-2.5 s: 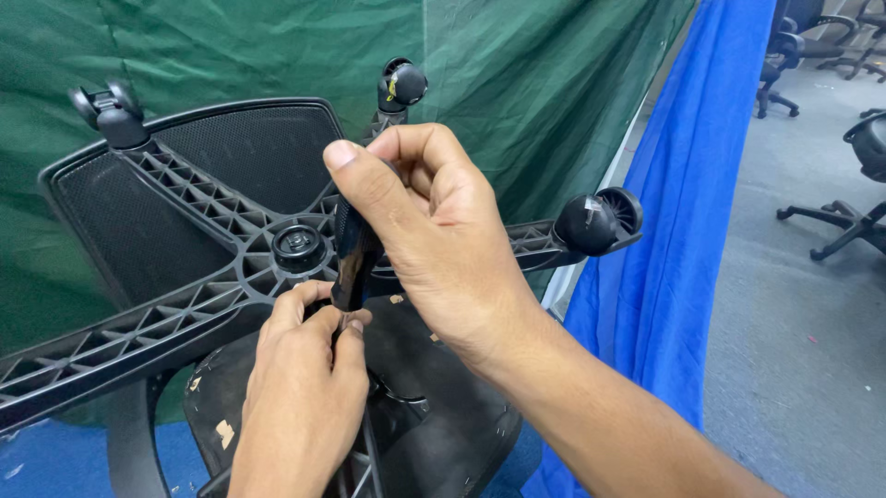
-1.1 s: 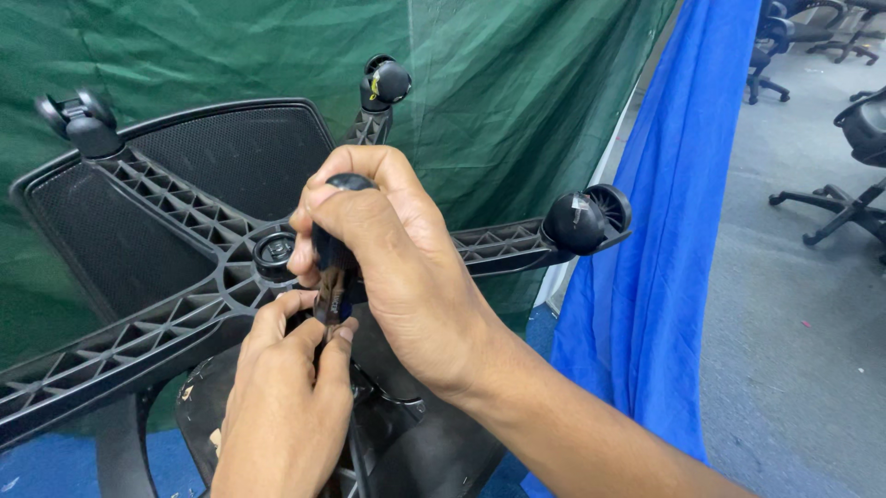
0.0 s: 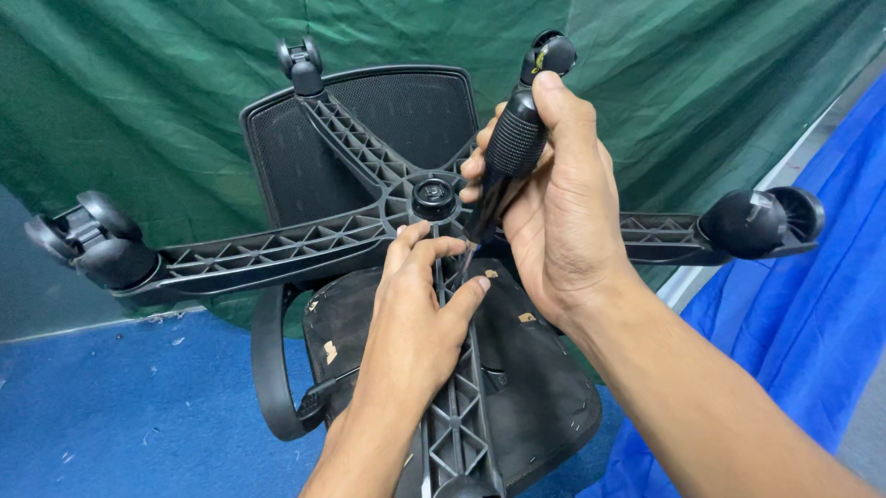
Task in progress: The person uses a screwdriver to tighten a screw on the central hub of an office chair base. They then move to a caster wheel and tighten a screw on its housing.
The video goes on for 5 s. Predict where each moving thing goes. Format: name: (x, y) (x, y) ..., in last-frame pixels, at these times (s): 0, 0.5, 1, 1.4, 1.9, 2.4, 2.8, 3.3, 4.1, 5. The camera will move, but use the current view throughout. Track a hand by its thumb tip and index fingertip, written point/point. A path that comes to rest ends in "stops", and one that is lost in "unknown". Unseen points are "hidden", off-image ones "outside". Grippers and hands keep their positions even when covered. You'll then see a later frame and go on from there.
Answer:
black-handled screwdriver: (501, 173) (495, 177) (482, 184) (474, 179) (471, 199) (431, 173) (429, 185) (432, 191) (480, 184) (419, 185)
black five-leg chair base with casters: (433, 205) (436, 206) (433, 194) (399, 201) (388, 202) (389, 201) (391, 206) (394, 205) (391, 211) (381, 214)
left hand: (481, 285)/(454, 245) (482, 279)/(469, 273) (477, 271)/(464, 266) (450, 272)/(441, 268) (446, 273)/(438, 267) (441, 270)/(434, 263) (439, 269)/(435, 262) (442, 270)/(437, 261) (431, 288)/(418, 241) (415, 277)/(430, 237)
right hand: (560, 92)/(509, 129) (544, 88)/(501, 132) (512, 96)/(485, 130) (526, 84)/(468, 135) (527, 108)/(478, 154) (473, 73)/(438, 137) (471, 93)/(440, 149) (444, 91)/(447, 140) (532, 76)/(480, 127) (456, 87)/(419, 134)

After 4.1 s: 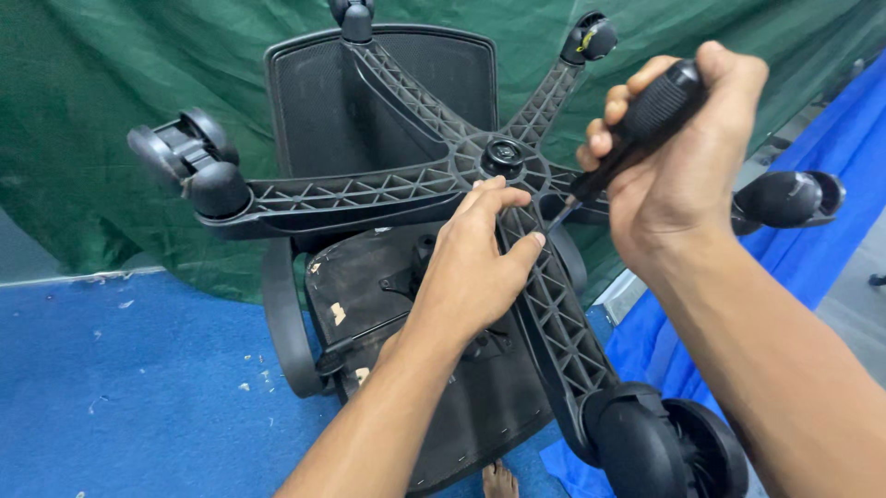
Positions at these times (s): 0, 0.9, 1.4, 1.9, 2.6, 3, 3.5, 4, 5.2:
black-handled screwdriver: (630, 138) (593, 130) (580, 135) (586, 137) (600, 130) (601, 126) (626, 134) (653, 138) (630, 121)
black five-leg chair base with casters: (501, 163) (498, 163) (500, 161) (501, 163) (505, 161) (509, 161) (521, 160) (537, 152) (507, 157)
left hand: (536, 239)/(520, 195) (533, 225)/(540, 191) (542, 210)/(543, 210) (539, 212)/(548, 205) (544, 212)/(546, 199) (542, 216)/(542, 202) (548, 217)/(548, 208) (556, 223)/(545, 209) (564, 227)/(538, 183)
right hand: (723, 42)/(645, 85) (677, 39)/(605, 82) (658, 33)/(595, 87) (653, 37)/(609, 80) (679, 31)/(610, 76) (730, 36)/(609, 66) (681, 44)/(622, 108) (714, 52)/(636, 112) (698, 20)/(632, 69)

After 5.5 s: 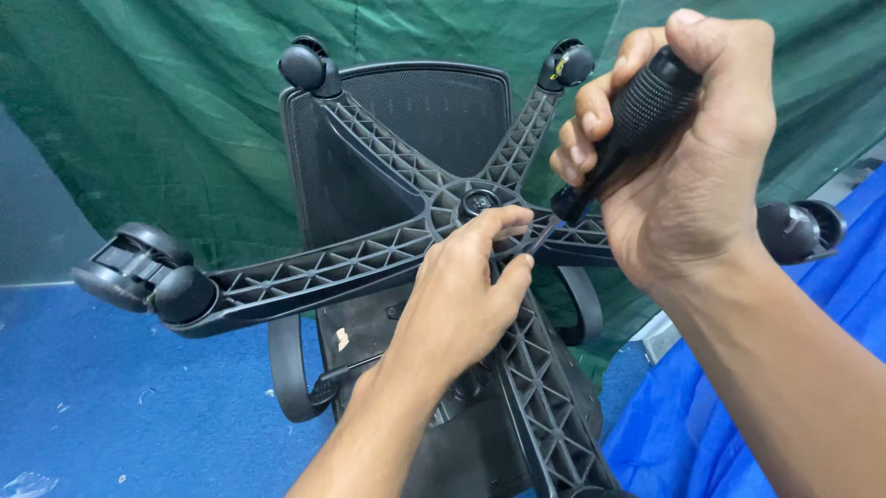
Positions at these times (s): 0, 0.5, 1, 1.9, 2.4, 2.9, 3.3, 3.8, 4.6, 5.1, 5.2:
black-handled screwdriver: (623, 136) (582, 196) (592, 196) (609, 196) (603, 189) (603, 186) (598, 182) (584, 205) (575, 193) (581, 181) (589, 181)
left hand: (523, 263)/(519, 215) (546, 269)/(542, 253) (541, 267)/(541, 256) (543, 266)/(543, 252) (544, 265)/(543, 256) (547, 267)/(542, 254) (547, 264)/(542, 253) (542, 269)/(543, 261) (540, 265)/(544, 257) (543, 263)/(533, 231) (541, 265)/(528, 225)
right hand: (700, 24)/(631, 77) (635, 112)/(586, 147) (659, 134)/(606, 164) (678, 122)/(607, 159) (676, 108)/(599, 154) (673, 102)/(594, 153) (695, 112)/(599, 149) (617, 131)/(602, 146) (627, 135)/(584, 143) (655, 127)/(588, 145) (663, 121)/(586, 147)

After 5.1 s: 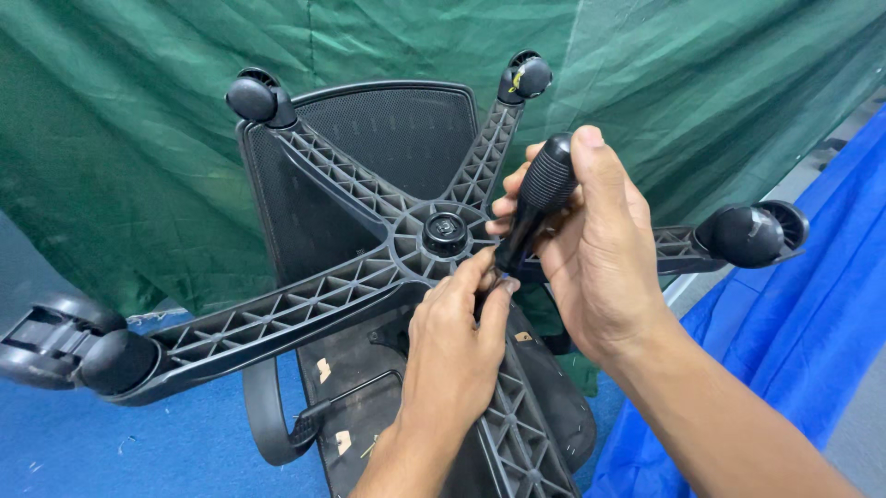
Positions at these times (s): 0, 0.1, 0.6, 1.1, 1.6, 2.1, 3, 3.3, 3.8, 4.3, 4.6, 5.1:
black-handled screwdriver: (534, 203) (542, 203) (518, 201) (525, 202) (520, 204) (519, 212) (548, 165) (554, 160) (538, 200) (502, 233) (529, 233) (514, 228)
left hand: (508, 286)/(496, 253) (506, 289)/(490, 246) (504, 300)/(469, 233) (502, 289)/(491, 276) (501, 289)/(493, 283) (500, 286)/(493, 284) (505, 267)/(504, 258) (484, 254)/(506, 245) (458, 249)/(486, 236) (492, 293)/(482, 257) (511, 293)/(508, 279) (496, 288)/(491, 292)
right hand: (603, 143)/(539, 164) (610, 137)/(536, 166) (570, 136)/(517, 160) (577, 142)/(528, 168) (574, 140)/(524, 168) (559, 147)/(525, 171) (621, 77)/(537, 122) (652, 58)/(546, 102) (623, 116)/(535, 155) (547, 170)/(503, 180) (582, 141)/(524, 188) (568, 163)/(535, 180)

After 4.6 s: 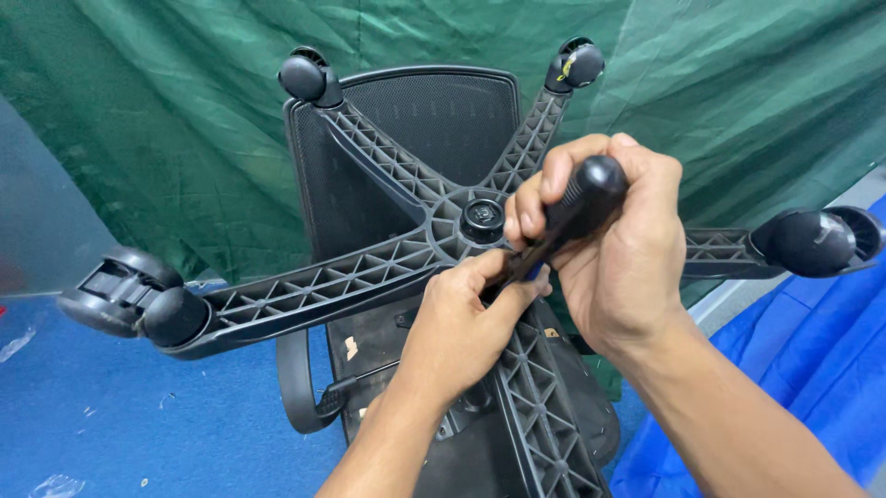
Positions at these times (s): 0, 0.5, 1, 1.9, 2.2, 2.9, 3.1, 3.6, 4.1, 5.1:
black-handled screwdriver: (565, 221) (550, 215) (548, 218) (546, 207) (563, 205) (556, 206) (549, 207) (554, 200) (555, 202) (589, 199)
left hand: (541, 283)/(538, 269) (525, 277)/(519, 282) (520, 284)/(515, 288) (516, 274)/(518, 288) (516, 277)/(519, 288) (515, 277)/(522, 287) (518, 276)/(521, 292) (517, 272)/(520, 284) (516, 274)/(521, 287) (505, 295)/(475, 211)
right hand: (628, 127)/(562, 175) (611, 149)/(574, 167) (586, 175)/(569, 161) (606, 143)/(575, 163) (630, 120)/(563, 160) (630, 128)/(556, 163) (604, 132)/(568, 147) (627, 115)/(555, 151) (614, 125)/(566, 144) (696, 115)/(596, 150)

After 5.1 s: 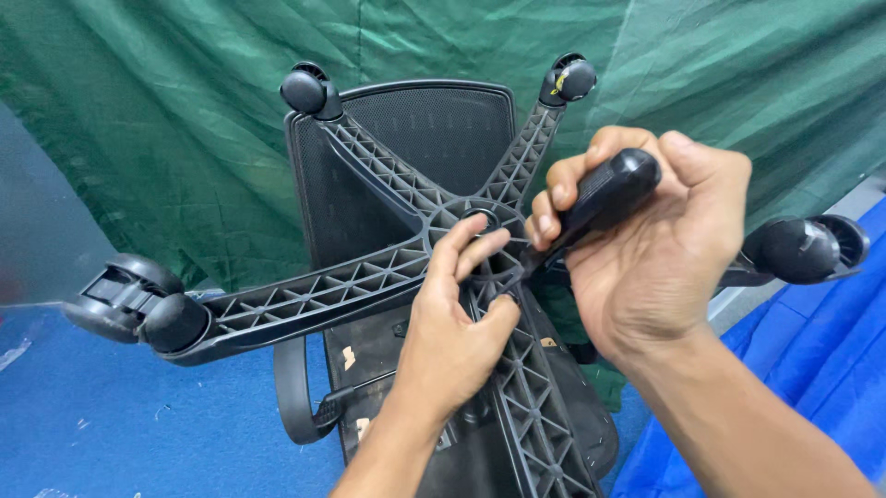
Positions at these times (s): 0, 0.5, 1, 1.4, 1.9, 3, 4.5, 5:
black-handled screwdriver: (588, 210) (573, 209) (523, 230) (507, 239) (497, 244) (503, 234) (595, 163) (573, 193)
left hand: (506, 302)/(478, 220) (492, 316)/(484, 242) (499, 282)/(492, 271) (487, 289)/(488, 275) (486, 289)/(492, 275) (486, 288)/(489, 278) (513, 245)/(537, 199) (547, 266)/(553, 251)
right hand: (691, 130)/(596, 163) (653, 137)/(585, 154) (571, 164)/(521, 182) (535, 194)/(495, 217) (518, 190)/(495, 200) (542, 161)/(509, 173) (670, 23)/(597, 115) (654, 77)/(569, 157)

